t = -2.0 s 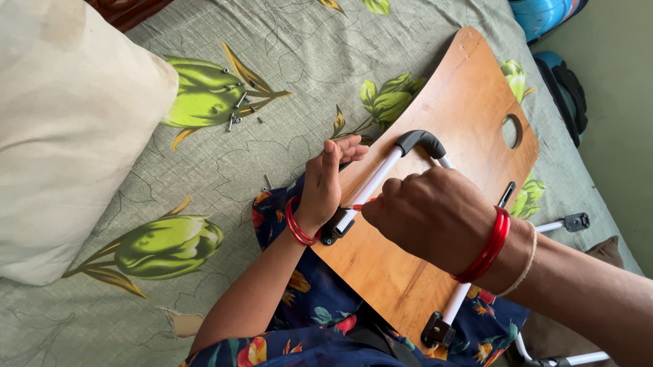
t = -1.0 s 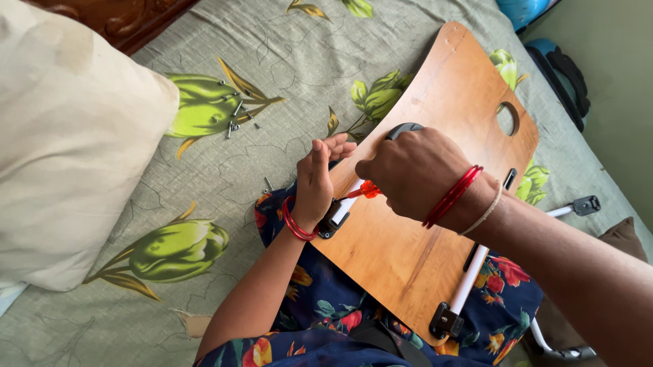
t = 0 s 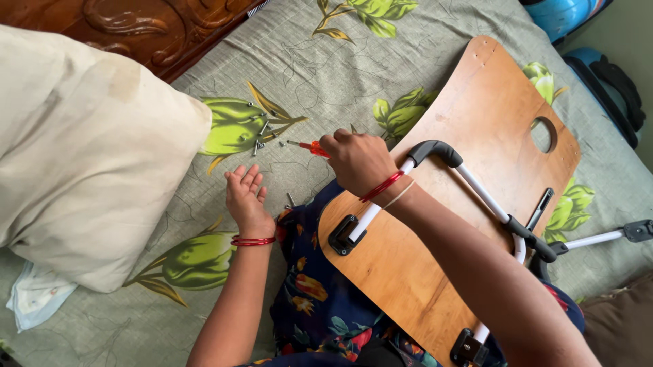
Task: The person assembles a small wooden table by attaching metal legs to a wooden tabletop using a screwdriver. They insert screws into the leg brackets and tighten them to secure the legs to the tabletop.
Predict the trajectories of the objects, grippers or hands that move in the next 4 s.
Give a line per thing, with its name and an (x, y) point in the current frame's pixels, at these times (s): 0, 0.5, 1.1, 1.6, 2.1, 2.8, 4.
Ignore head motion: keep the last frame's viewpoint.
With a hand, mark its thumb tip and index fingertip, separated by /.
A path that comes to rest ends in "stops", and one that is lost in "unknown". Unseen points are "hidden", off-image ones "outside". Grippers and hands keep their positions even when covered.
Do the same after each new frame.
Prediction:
red-orange screwdriver: (318, 149) (314, 149) (413, 211) (472, 255) (499, 273) (497, 275) (461, 250)
short metal screw: (282, 144) (285, 142) (323, 174) (378, 196) (406, 212) (421, 253) (411, 253)
left hand: (227, 173)/(243, 164) (240, 168)/(253, 162) (308, 160)/(324, 166) (362, 185)/(372, 197) (396, 202)/(396, 209) (349, 179)/(357, 176) (353, 191)/(366, 186)
right hand: (333, 156)/(330, 148) (326, 156)/(323, 148) (427, 233)/(432, 212) (485, 282)/(492, 257) (511, 297)/(519, 275) (507, 291)/(530, 276) (457, 256)/(467, 229)

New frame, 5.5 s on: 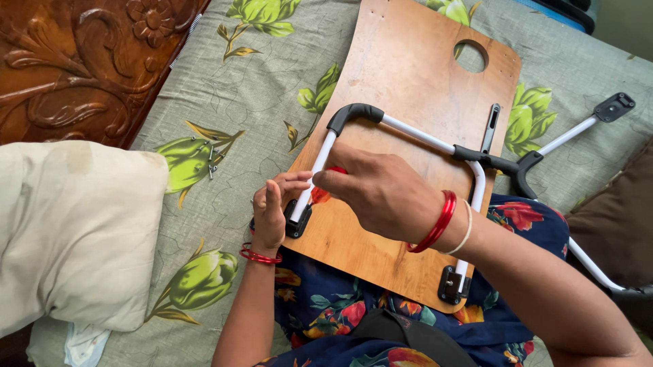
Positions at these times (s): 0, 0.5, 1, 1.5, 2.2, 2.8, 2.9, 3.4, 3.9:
left hand: (268, 182)/(306, 191) (273, 184)/(310, 194) (315, 208)/(315, 201) (310, 203)/(307, 201) (307, 217)/(301, 189) (306, 208)/(310, 186) (304, 205)/(310, 185) (305, 217)/(291, 184) (310, 215)/(308, 195)
right hand: (337, 197)/(325, 188) (336, 209)/(322, 200) (292, 192)/(304, 179) (300, 204)/(308, 195) (296, 216)/(299, 216) (316, 229)/(323, 218) (297, 231)/(306, 225) (292, 213)/(295, 213) (337, 224)/(340, 209)

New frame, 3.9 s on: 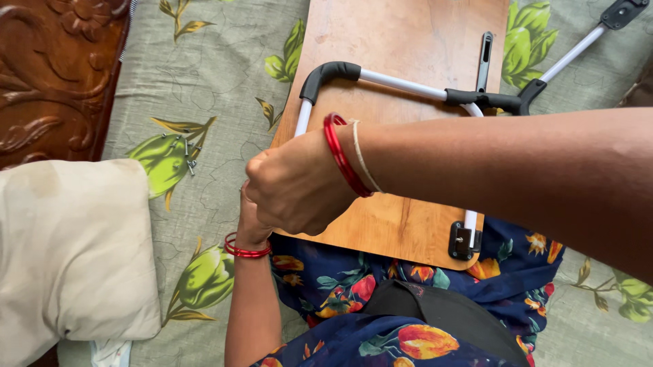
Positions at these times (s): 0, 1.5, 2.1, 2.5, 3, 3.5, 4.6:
left hand: (290, 189)/(285, 167) (287, 190)/(290, 159) (301, 192)/(293, 174) (297, 187)/(296, 182) (281, 186)/(272, 153) (242, 181)/(260, 158) (179, 191)/(189, 180)
right hand: (314, 197)/(314, 180) (295, 204)/(310, 200) (326, 198)/(329, 180) (322, 206)/(334, 186) (271, 164)/(273, 170) (273, 160)/(272, 150) (201, 122)/(187, 119)

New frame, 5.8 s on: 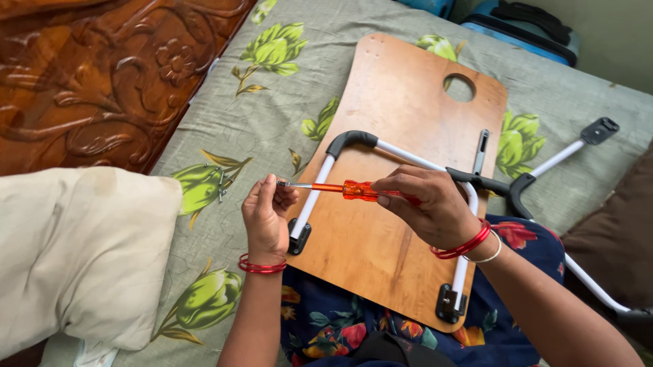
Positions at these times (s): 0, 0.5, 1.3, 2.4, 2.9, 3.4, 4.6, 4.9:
red-orange screwdriver: (356, 190) (376, 198) (282, 193) (250, 221) (255, 222) (269, 229) (286, 208) (289, 207)
short metal screw: (282, 183) (298, 191) (240, 227) (231, 241) hidden hidden hidden hidden
left hand: (269, 178)/(282, 184) (288, 185)/(298, 190) (213, 208)/(248, 185) (218, 207)/(264, 196) (230, 206)/(269, 207) (287, 229)/(278, 209) (302, 234)/(291, 206) (302, 229)/(284, 206)
right hand: (380, 200)/(374, 189) (401, 206)/(396, 197) (295, 194)/(288, 154) (258, 224)/(241, 197) (254, 235)/(262, 215) (252, 218)/(285, 205) (294, 234)/(278, 221) (268, 216)/(292, 203)

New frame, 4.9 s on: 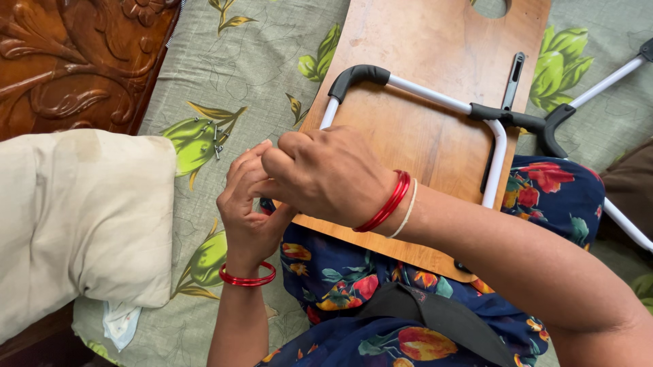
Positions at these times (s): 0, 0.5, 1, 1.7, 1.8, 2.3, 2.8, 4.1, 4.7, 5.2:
red-orange screwdriver: (287, 176) (292, 174) (261, 202) (246, 218) (243, 218) hidden hidden (328, 206) (505, 91) (492, 37)
wooden tabletop with attached metal leg: (420, 114) (420, 114) (420, 114) (420, 114) (420, 114) (420, 114) (420, 114) (412, 126) (417, 119) (398, 84)
left hand: (307, 198)/(282, 173) (305, 203)/(290, 174) (293, 197)/(277, 176) (298, 204)/(289, 177) (300, 207)/(286, 177) (292, 201)/(250, 173) (288, 206)/(276, 182) (319, 134)/(322, 142) (329, 124)/(333, 133) (308, 137)/(317, 144)
right hand: (264, 188)/(290, 171) (299, 206)/(285, 189) (279, 215)/(262, 190) (259, 238)/(247, 225) (254, 220)/(242, 210) (238, 223)/(228, 197) (264, 226)/(258, 210) (333, 220)/(336, 195) (545, 96)/(535, 104) (530, 44)/(523, 51)

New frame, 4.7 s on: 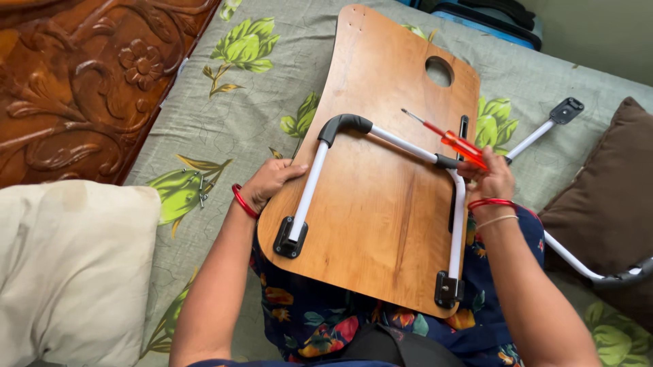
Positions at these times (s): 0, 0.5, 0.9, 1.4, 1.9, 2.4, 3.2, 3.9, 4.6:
red-orange screwdriver: (455, 143) (441, 98) (422, 33) (486, 107) (478, 157) (454, 158) (339, 161) (238, 213) (298, 166)
wooden tabletop with attached metal leg: (382, 165) (364, 135) (323, 74) (333, 67) (324, 82) stops
long silver bolt: hidden hidden hidden (235, 232) (235, 232) (235, 232) (235, 232) (235, 232) (255, 185)
left hand: (303, 168)/(306, 176) (283, 180)/(291, 187) (320, 166)/(317, 166) (361, 134)/(365, 136) (386, 174)/(381, 161) (396, 184)/(394, 167) (281, 156)/(275, 149) (207, 236)/(210, 234) (261, 187)/(259, 183)
right hand: (487, 148)/(480, 154) (472, 106)/(467, 111) (478, 33)/(469, 37) (517, 129)/(510, 127) (490, 164)/(491, 157) (462, 162)/(462, 160) (354, 165)/(349, 156) (242, 215)/(240, 210) (314, 163)/(312, 157)

